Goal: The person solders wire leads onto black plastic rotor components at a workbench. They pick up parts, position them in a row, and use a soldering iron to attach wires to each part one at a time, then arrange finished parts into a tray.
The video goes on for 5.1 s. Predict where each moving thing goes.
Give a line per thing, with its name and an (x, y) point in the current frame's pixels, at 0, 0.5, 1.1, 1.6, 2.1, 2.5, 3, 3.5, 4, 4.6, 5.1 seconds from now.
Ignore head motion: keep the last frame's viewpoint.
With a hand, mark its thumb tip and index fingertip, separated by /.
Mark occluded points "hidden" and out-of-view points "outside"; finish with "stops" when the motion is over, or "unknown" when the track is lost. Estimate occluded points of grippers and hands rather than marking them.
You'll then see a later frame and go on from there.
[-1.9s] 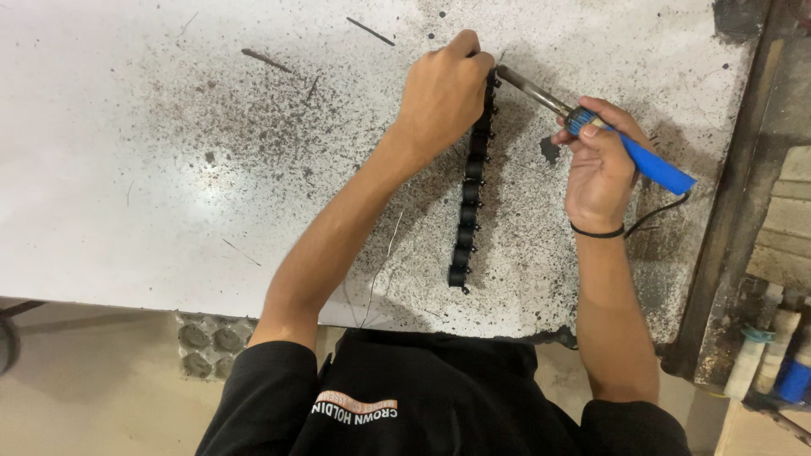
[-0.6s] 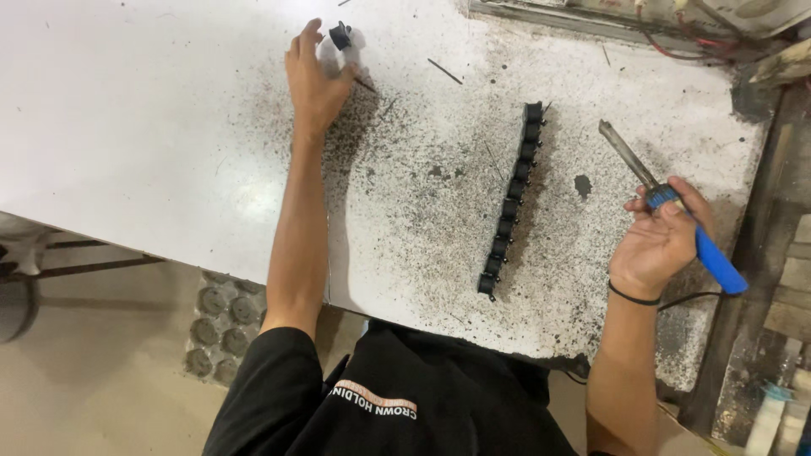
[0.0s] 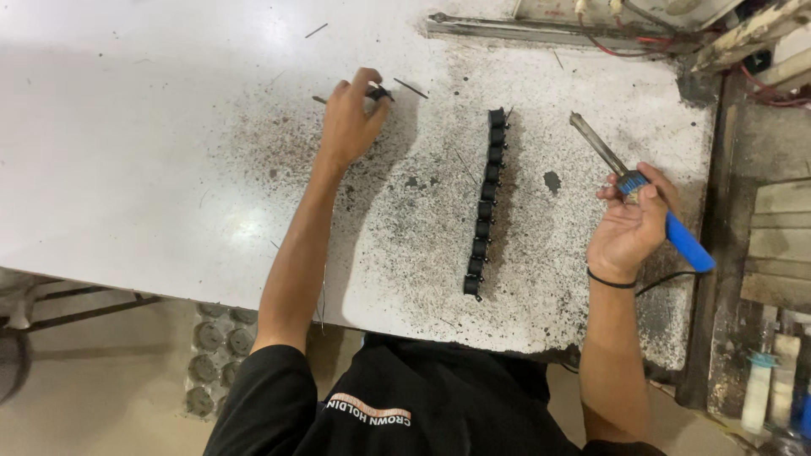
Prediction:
blue-handled soldering iron: (640, 193) (638, 195) (635, 197) (633, 197) (631, 182) (632, 149) (639, 160) (621, 156) (607, 130) (601, 127) (629, 139)
round black plastic rotor component: (376, 92) (406, 90) (482, 77) (491, 97) (501, 96) stops
thin silver solder wire: (323, 285) (328, 275) (345, 282) (350, 281) (403, 223) (375, 278) (391, 248) (402, 226) (407, 240) (409, 246) (401, 248)
left hand: (377, 97)/(375, 78) (411, 100)/(402, 78) (485, 86)/(485, 71) (496, 96)/(502, 86) (447, 103)/(456, 100) (473, 97)/(485, 90) unknown
right hand: (656, 191)/(649, 170) (649, 192)/(640, 172) (650, 196)/(641, 177) (647, 195)/(639, 179) (617, 181)/(625, 159) (658, 169)/(645, 118) (671, 172)/(643, 129) (606, 150)/(612, 133) (593, 128)/(599, 113) (580, 130)/(589, 110) (652, 128)/(632, 120)

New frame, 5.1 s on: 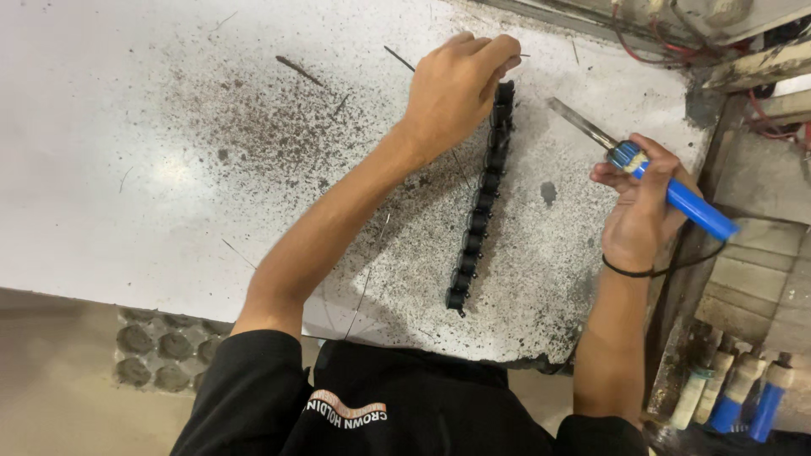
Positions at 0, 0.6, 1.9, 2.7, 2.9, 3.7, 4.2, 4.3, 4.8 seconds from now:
blue-handled soldering iron: (636, 165) (589, 167) (586, 167) (583, 164) (583, 164) (582, 200) (574, 198) (575, 198) (580, 202)
thin silver solder wire: (378, 251) (367, 242) (378, 244) (382, 246) (381, 245) (376, 267) (366, 290) stops
left hand: (506, 69)/(505, 63) (489, 81)/(503, 73) (494, 94)/(493, 97) (497, 90)/(499, 91) (496, 89)/(500, 89) (485, 128)/(494, 122) (486, 136)/(492, 130) stops
right hand: (667, 162)/(640, 141) (590, 170)/(589, 147) (579, 173)/(583, 147) (571, 172)/(580, 144) (573, 173)/(581, 145) (589, 193)/(583, 181) (578, 187)/(570, 177) stops

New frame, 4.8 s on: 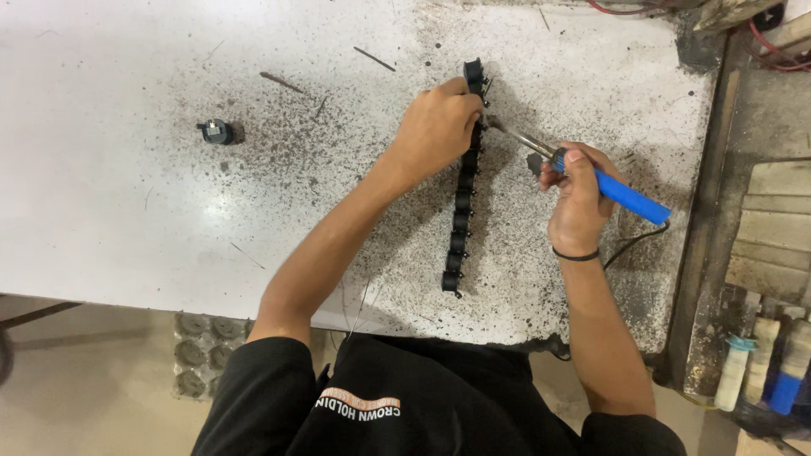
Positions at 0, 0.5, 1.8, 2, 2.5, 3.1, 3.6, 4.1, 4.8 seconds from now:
blue-handled soldering iron: (575, 168) (575, 168) (566, 194) (567, 193) (571, 194) (570, 193) (571, 191) (564, 225) (563, 221)
thin silver solder wire: (369, 281) (378, 260) (358, 288) (359, 291) (362, 290) (363, 292) (362, 294) (359, 300) (355, 308)
left hand: (472, 114)/(474, 112) (467, 113)/(474, 110) (461, 137)/(469, 133) (471, 136)/(477, 131) (471, 140)/(475, 134) (470, 137)/(475, 135) (468, 135)/(474, 130) (456, 159)/(473, 148) (468, 158)/(474, 156)
right hand: (575, 154)/(565, 147) (574, 155)/(565, 145) (569, 182)/(560, 170) (568, 182)/(558, 170) (576, 181)/(567, 172) (575, 182)/(566, 170) (575, 181)/(567, 170) (570, 215)/(560, 204) (568, 209)/(556, 199)

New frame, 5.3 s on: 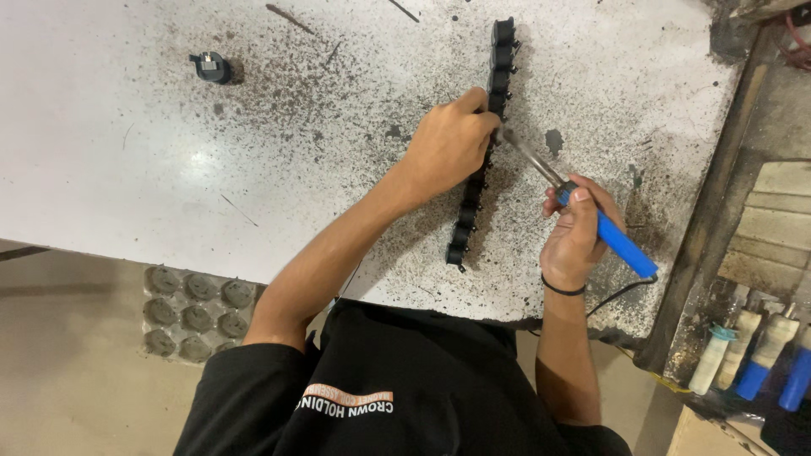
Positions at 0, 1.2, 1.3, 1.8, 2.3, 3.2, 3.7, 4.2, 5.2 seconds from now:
blue-handled soldering iron: (575, 201) (566, 225) (564, 224) (563, 224) (565, 226) (587, 231) (559, 243) stops
left hand: (486, 129)/(491, 127) (475, 152)/(481, 144) (476, 152)/(479, 145) (476, 163)/(486, 154) (474, 150)/(483, 146) (476, 147)/(479, 139) (472, 175)/(476, 168) (470, 180)/(484, 172) (470, 174)/(478, 169)
right hand: (585, 192)/(576, 178) (573, 218)/(567, 204) (570, 216)/(564, 201) (570, 215)/(560, 202) (576, 217)/(567, 204) (593, 227)/(586, 212) (564, 235)/(557, 221) (567, 233)/(557, 220) (571, 234)/(564, 220)

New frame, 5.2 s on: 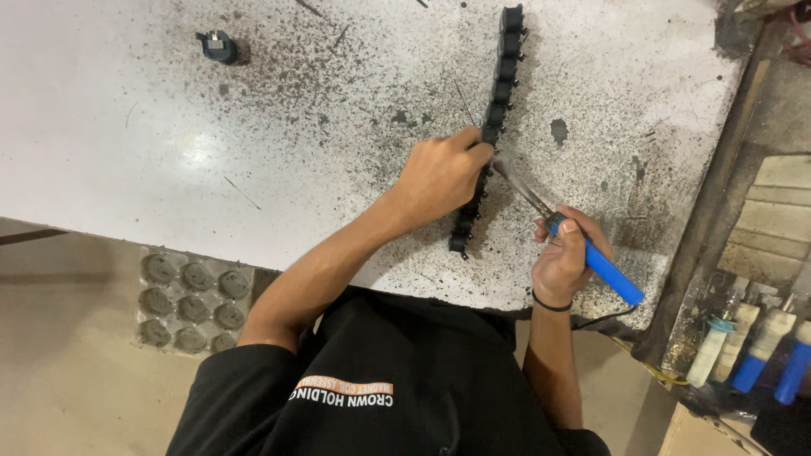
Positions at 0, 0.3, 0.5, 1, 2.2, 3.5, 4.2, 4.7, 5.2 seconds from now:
blue-handled soldering iron: (565, 232) (591, 240) (559, 253) (555, 249) (558, 252) (550, 275) stops
left hand: (474, 163)/(482, 158) (478, 163)/(477, 158) (469, 184)/(477, 174) (472, 185)/(477, 179) (472, 185)/(477, 181) (468, 207)/(470, 201) stops
right hand: (573, 224)/(565, 211) (595, 235)/(585, 222) (571, 248)/(564, 233) (561, 243)/(552, 229) (567, 245)/(560, 231) (556, 269)/(548, 253) stops

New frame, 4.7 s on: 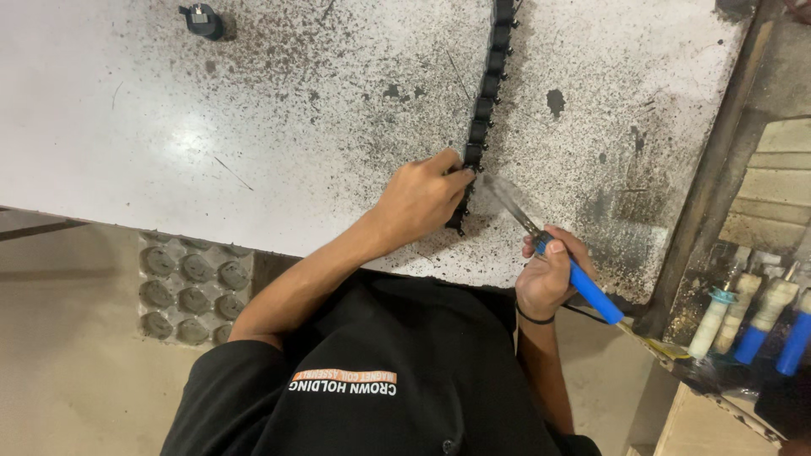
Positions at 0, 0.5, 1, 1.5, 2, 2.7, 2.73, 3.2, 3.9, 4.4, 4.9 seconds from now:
blue-handled soldering iron: (550, 250) (547, 249) (579, 250) (540, 272) (540, 273) (536, 279) (538, 276) (545, 272) (542, 266) (545, 268) (541, 278)
left hand: (462, 188)/(468, 176) (460, 185)/(468, 174) (462, 184)/(463, 176) (450, 209)/(458, 197) (453, 215)/(464, 200) (452, 207)/(461, 197) stops
right hand: (557, 245)/(551, 232) (557, 245)/(549, 230) (583, 250)/(578, 234) (548, 269)/(540, 253) (546, 270)/(538, 254) (544, 274)/(543, 256) (545, 274)/(544, 255) (551, 268)/(545, 253) (554, 260)/(545, 247) (555, 264)/(546, 250) (546, 272)/(543, 255)

